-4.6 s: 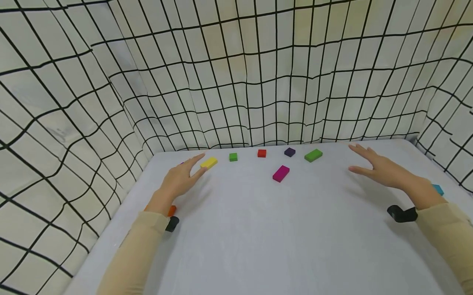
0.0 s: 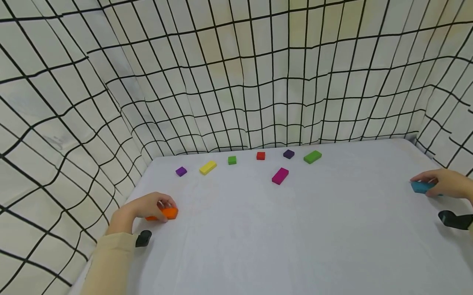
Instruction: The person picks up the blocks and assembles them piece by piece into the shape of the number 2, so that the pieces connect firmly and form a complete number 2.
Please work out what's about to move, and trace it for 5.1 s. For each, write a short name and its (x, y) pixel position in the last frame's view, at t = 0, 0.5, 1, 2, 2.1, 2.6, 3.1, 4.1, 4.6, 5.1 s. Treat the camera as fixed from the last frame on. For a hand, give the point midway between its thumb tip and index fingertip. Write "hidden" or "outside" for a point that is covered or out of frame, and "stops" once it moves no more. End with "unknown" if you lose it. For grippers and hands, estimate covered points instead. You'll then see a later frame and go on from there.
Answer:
long orange block: (163, 214) (170, 206) (178, 199) (195, 188) (197, 189) (204, 188) (214, 189) (230, 194) (240, 198) (248, 204)
blue rectangular block: hidden hidden hidden (390, 175) (387, 175) (378, 177) (367, 180) (345, 190) (334, 195) (322, 202)
left hand: (163, 215) (168, 206) (176, 201) (192, 190) (194, 190) (202, 189) (212, 190) (227, 196) (237, 200) (245, 206)

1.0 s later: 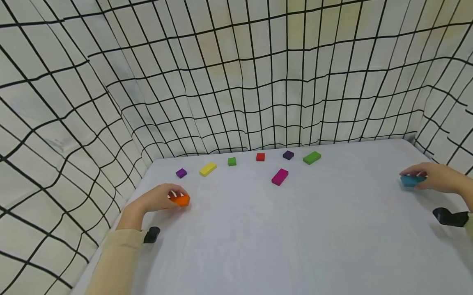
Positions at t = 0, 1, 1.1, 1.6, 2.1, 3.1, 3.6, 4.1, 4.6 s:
long orange block: (178, 201) (195, 190) (197, 190) (204, 190) (214, 190) (230, 195) (240, 199) (248, 205) (256, 209)
blue rectangular block: hidden (389, 175) (386, 175) (376, 177) (366, 180) (344, 190) (333, 195) (322, 203) (314, 205)
left hand: (177, 202) (192, 191) (194, 191) (202, 190) (212, 191) (227, 197) (237, 201) (245, 207) (254, 211)

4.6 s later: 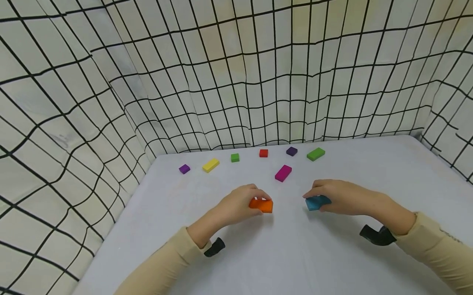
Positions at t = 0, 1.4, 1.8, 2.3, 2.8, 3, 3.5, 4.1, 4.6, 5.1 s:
long orange block: (259, 206) (271, 215) (274, 216) stops
blue rectangular block: (318, 202) (310, 215) (308, 215) (304, 217) stops
left hand: (257, 207) (268, 215) (271, 217) (272, 219) (271, 219) (266, 218) (256, 217) (259, 217) stops
right hand: (302, 206) (296, 218) (293, 217) (290, 220) (289, 220) (293, 220) stops

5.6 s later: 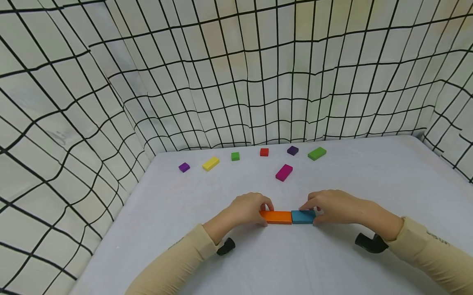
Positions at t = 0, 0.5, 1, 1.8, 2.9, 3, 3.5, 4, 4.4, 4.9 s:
magenta rectangular block: (284, 172) (284, 172) (284, 172) (284, 172) (284, 172) (284, 173) (283, 172) (280, 172) (276, 173) (271, 176)
left hand: (261, 218) (258, 200) (259, 172) (271, 162) (275, 170) (275, 170) (274, 170) (271, 167) (266, 167) (261, 170)
right hand: (296, 218) (293, 216) (280, 220) (279, 215) (282, 218) stops

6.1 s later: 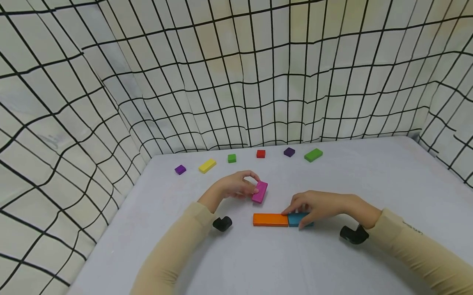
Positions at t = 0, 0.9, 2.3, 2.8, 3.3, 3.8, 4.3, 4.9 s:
magenta rectangular block: (259, 193) (261, 198) (261, 201) stops
left hand: (251, 185) (252, 191) (253, 195) (254, 198) stops

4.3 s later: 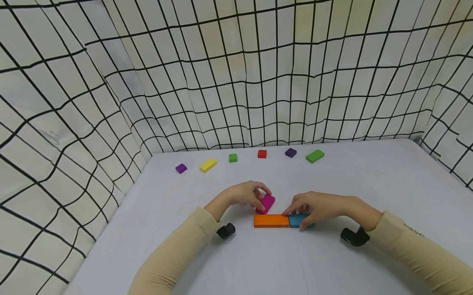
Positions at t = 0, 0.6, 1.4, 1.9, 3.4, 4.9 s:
left hand: (258, 202) (258, 198) (253, 205) (252, 204) (252, 205) (250, 208)

